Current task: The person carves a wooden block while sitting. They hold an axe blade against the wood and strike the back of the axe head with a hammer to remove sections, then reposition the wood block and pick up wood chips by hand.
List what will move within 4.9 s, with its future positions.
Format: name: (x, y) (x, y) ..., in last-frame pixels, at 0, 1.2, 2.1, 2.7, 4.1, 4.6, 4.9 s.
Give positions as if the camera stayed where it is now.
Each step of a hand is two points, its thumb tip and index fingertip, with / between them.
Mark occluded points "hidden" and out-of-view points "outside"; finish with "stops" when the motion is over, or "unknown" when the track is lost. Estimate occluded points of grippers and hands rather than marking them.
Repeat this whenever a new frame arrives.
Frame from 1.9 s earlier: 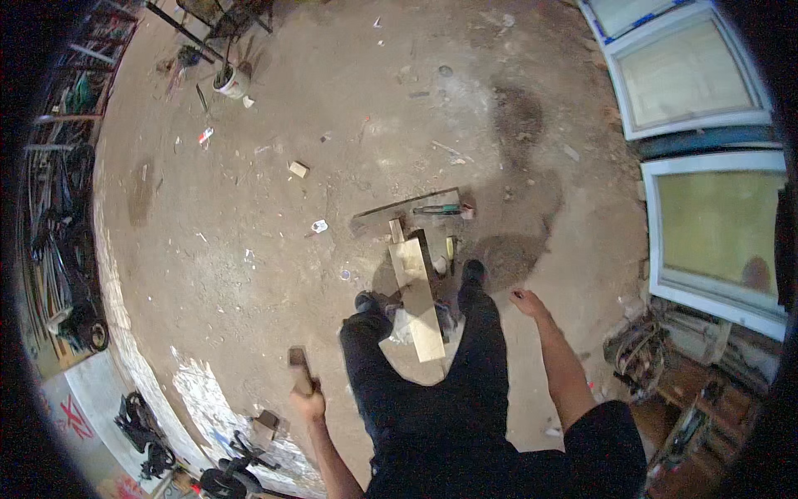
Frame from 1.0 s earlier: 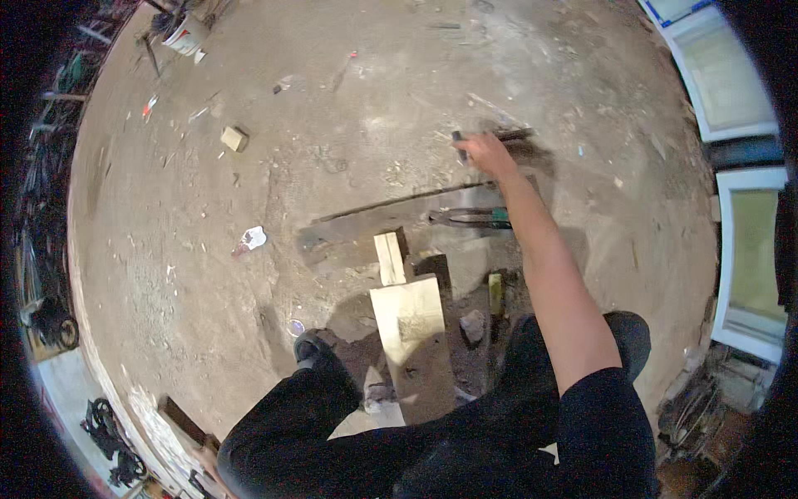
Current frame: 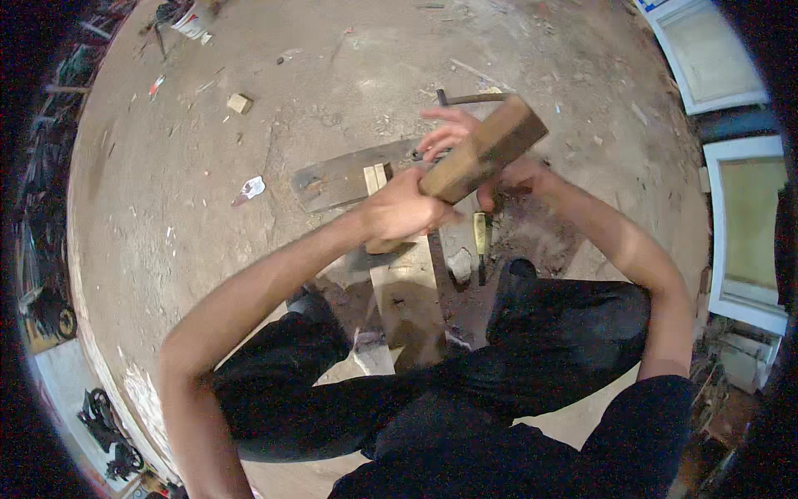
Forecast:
axe with wooden handle: (459, 170) (535, 238) (528, 238) (536, 229) (467, 242) (490, 267) (478, 269)
yellow-handled chisel: (480, 243) hidden (470, 228) (384, 204) (405, 235) (420, 251) (411, 249)
left hand: (458, 210)/(443, 206) (478, 237)/(491, 217) (477, 235)/(462, 217) (400, 191)/(402, 196) (432, 222)/(422, 222) (449, 241)/(438, 240) (440, 238)/(432, 239)
right hand: (469, 209)/(425, 123) (551, 293)/(555, 280) (527, 267)/(533, 264) (521, 269)/(522, 264) (453, 275)/(462, 279) (464, 279)/(473, 287) (460, 275)/(470, 285)

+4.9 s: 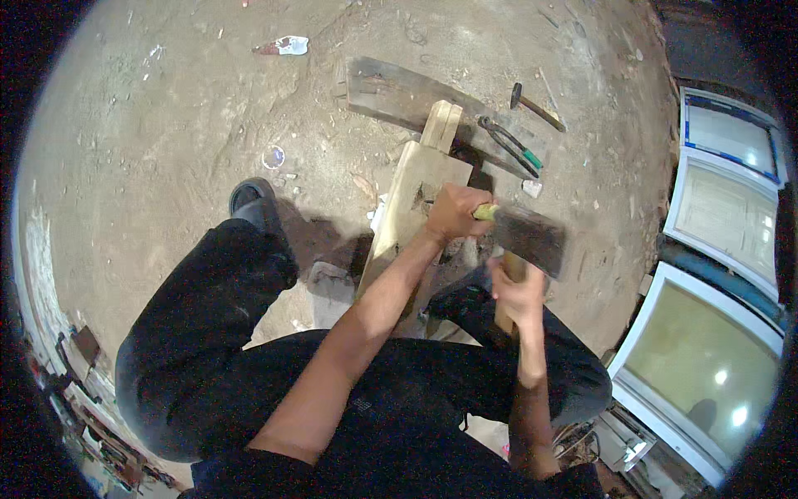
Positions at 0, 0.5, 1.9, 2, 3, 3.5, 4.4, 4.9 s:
axe with wooden handle: (517, 262) (524, 265) (545, 276) (544, 278) (546, 277) (522, 260) (499, 268) (515, 290)
left hand: (493, 216)/(486, 212) (493, 216)/(488, 209) (495, 228)/(495, 218) (495, 228)/(495, 218) (495, 212)/(486, 204) (490, 193)/(476, 193) (478, 207)/(467, 208) (484, 207)/(473, 208)
right hand: (498, 258)/(502, 272) (499, 262)/(503, 275) (516, 271)/(518, 270) (515, 272)/(517, 272) (520, 282)/(518, 288) (503, 265)/(497, 272) (482, 271)/(481, 277) (496, 286)/(491, 291)

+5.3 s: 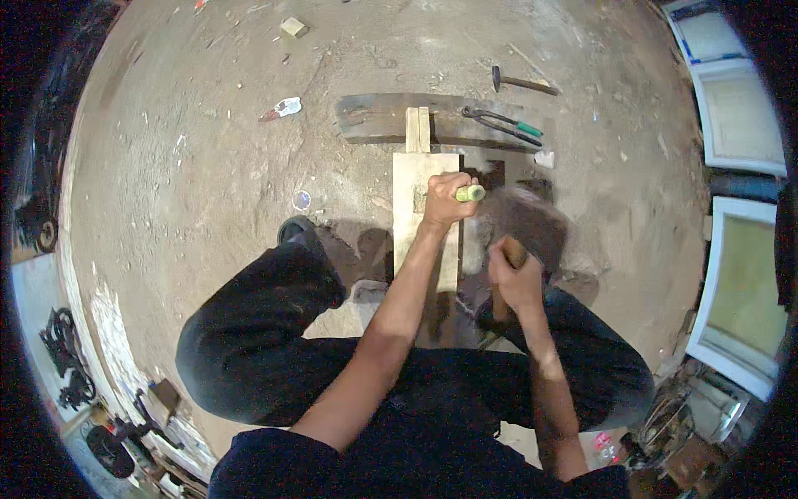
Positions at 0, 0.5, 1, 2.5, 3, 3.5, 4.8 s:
axe with wooden handle: (515, 249) (520, 245) (516, 250) (471, 218) (473, 221) (477, 211) (463, 221)
yellow-handled chisel: (458, 193) (454, 193) (456, 192) (348, 152) (347, 156) (329, 163) (329, 178)
left hand: (475, 185)/(464, 191) (476, 182)/(465, 191) (476, 181)/(465, 189) (355, 152)/(336, 139) (349, 160)/(337, 149) (332, 172)/(319, 160) (393, 151)/(407, 151)
right hand: (495, 245)/(497, 255) (499, 249)/(503, 261) (491, 250)/(499, 242) (464, 248)/(481, 218) (467, 242)/(473, 228) (461, 230)/(471, 219) (458, 240)/(469, 245)

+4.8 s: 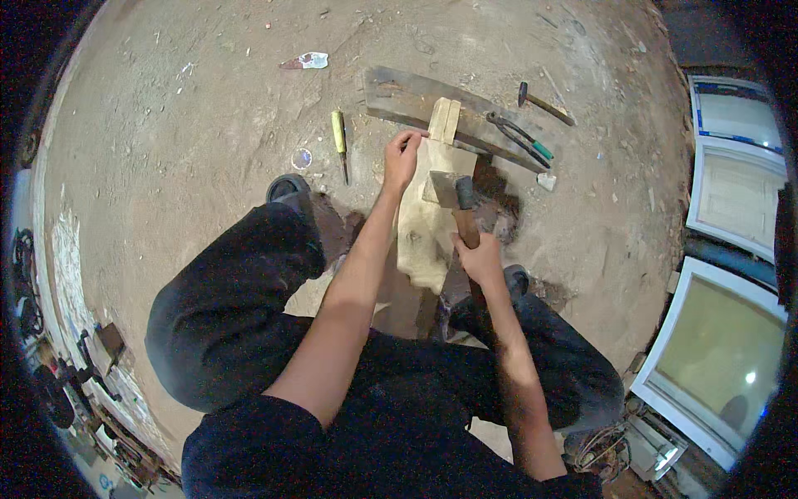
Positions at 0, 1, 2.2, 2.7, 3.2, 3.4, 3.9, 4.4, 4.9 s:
axe with wooden handle: (465, 218) (477, 226) (473, 220) (483, 229) (475, 216) (500, 209) (471, 220) (483, 211) (491, 214)
left hand: (415, 133)/(427, 137) (398, 139)/(414, 134) (417, 136)/(425, 137) stops
right hand: (456, 235)/(464, 243) (466, 240)/(479, 245) (461, 241)/(464, 251) (467, 240)/(477, 241) (463, 238)/(466, 245) (483, 225)/(488, 233) (461, 241)/(470, 249) (473, 232)/(482, 231) (474, 230)/(481, 234)

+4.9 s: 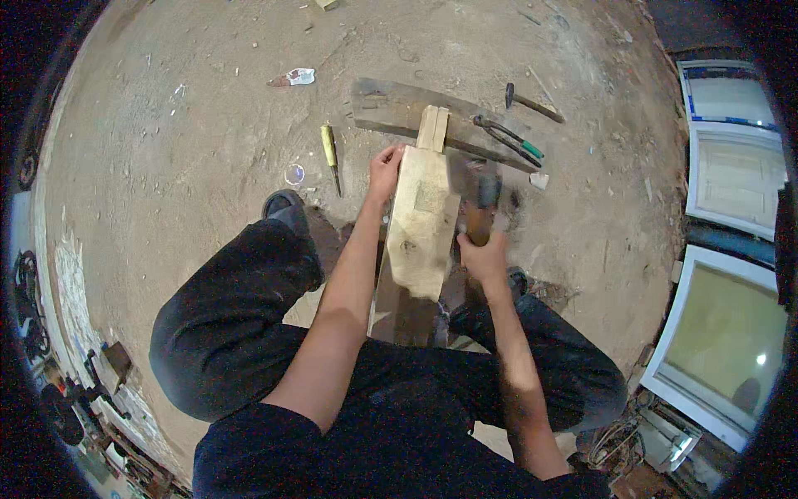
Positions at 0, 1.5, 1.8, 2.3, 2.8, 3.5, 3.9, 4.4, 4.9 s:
axe with wooden handle: (480, 216) (453, 221) (472, 195) (467, 183) (475, 170) (489, 163) (602, 131) (483, 182) (476, 187)
right hand: (464, 233)/(471, 237) (451, 249)/(457, 252) (462, 218)/(461, 221) (456, 199)/(459, 205) (463, 193)/(468, 188) (473, 171)/(469, 187) (554, 139)/(554, 134) (463, 204)/(462, 211) (460, 205)/(459, 214)

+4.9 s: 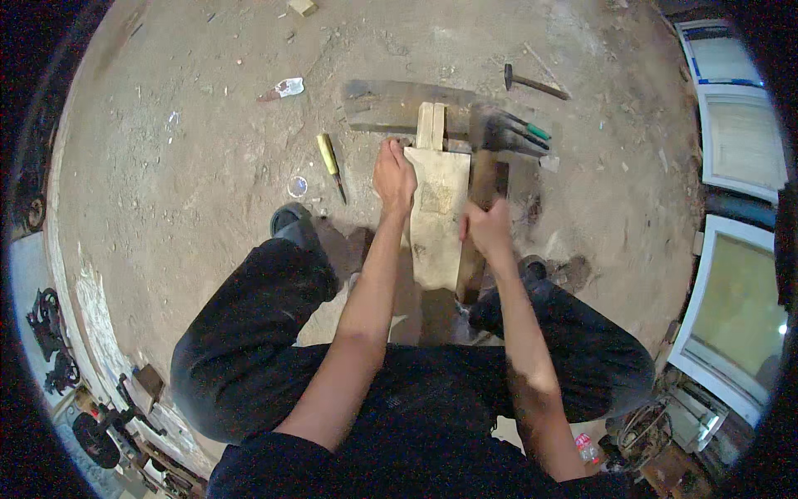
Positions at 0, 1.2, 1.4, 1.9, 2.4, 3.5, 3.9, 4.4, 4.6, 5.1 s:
axe with wooden handle: (483, 181) (509, 179) (473, 178) (492, 193) (476, 193) (482, 184) (472, 178) (479, 187) (464, 193) (470, 189)
right hand: (468, 202)/(468, 211) (481, 208)/(482, 214) (469, 207)/(471, 215) (470, 219)/(470, 225) (460, 216)/(461, 225) (477, 203)/(475, 208) (464, 206)/(465, 216) (466, 211)/(467, 219) (458, 215)/(462, 220) (461, 215)/(463, 223)

